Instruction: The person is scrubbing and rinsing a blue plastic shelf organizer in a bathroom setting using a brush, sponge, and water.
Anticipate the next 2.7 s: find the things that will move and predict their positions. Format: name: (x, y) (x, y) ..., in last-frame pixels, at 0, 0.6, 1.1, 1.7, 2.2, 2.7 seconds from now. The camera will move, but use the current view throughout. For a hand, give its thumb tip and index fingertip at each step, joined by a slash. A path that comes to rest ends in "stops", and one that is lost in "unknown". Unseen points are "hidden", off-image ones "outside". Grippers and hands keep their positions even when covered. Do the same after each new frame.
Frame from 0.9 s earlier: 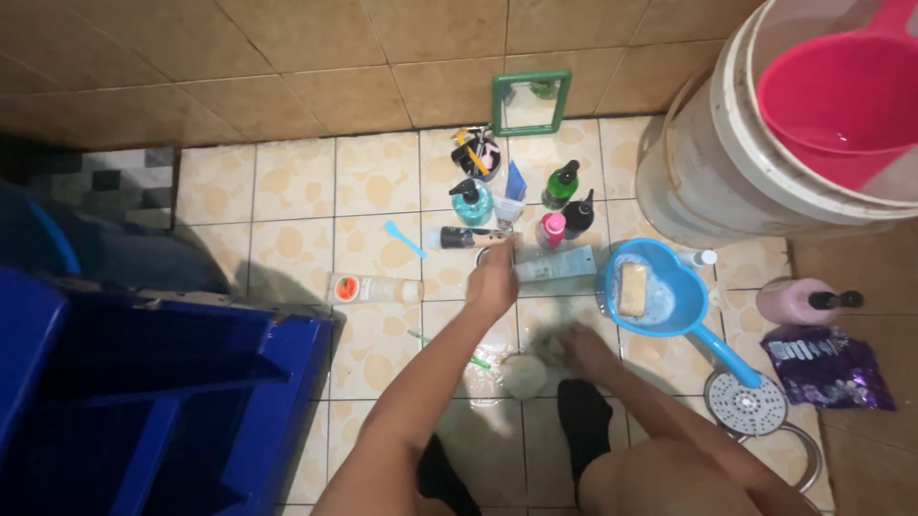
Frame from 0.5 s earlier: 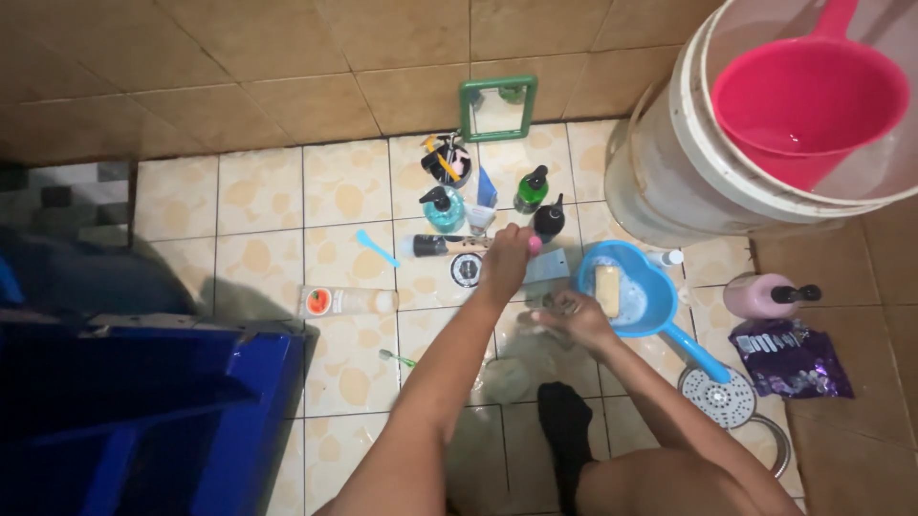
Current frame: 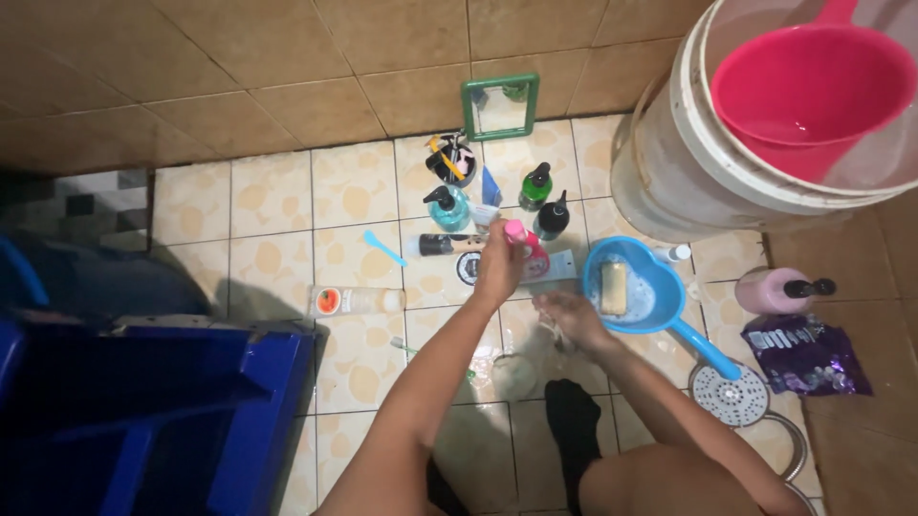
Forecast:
small pink-capped bottle: (526, 248) (504, 298) (501, 301) stops
grayish scrubbing sponge: (551, 322) (553, 286) (534, 242) (572, 264) (592, 314) (584, 310)
pink water dipper: (809, 92) (809, 92) (809, 92) (820, 75) (789, 73) (805, 79)
blue heart-shaped dipper with soap: (634, 287) (634, 287) (634, 287) (634, 287) (649, 287) (662, 293)
left hand: (521, 237)/(511, 222) (507, 304)/(500, 286) (533, 267)/(533, 218) (581, 284)/(558, 250) (598, 331)/(595, 287) (597, 297)/(608, 300)
right hand: (541, 300)/(536, 301) (542, 299)/(552, 272) (714, 116)/(736, 105) (859, 111)/(913, 80) (861, 99)/(851, 99) (827, 122)/(835, 124)

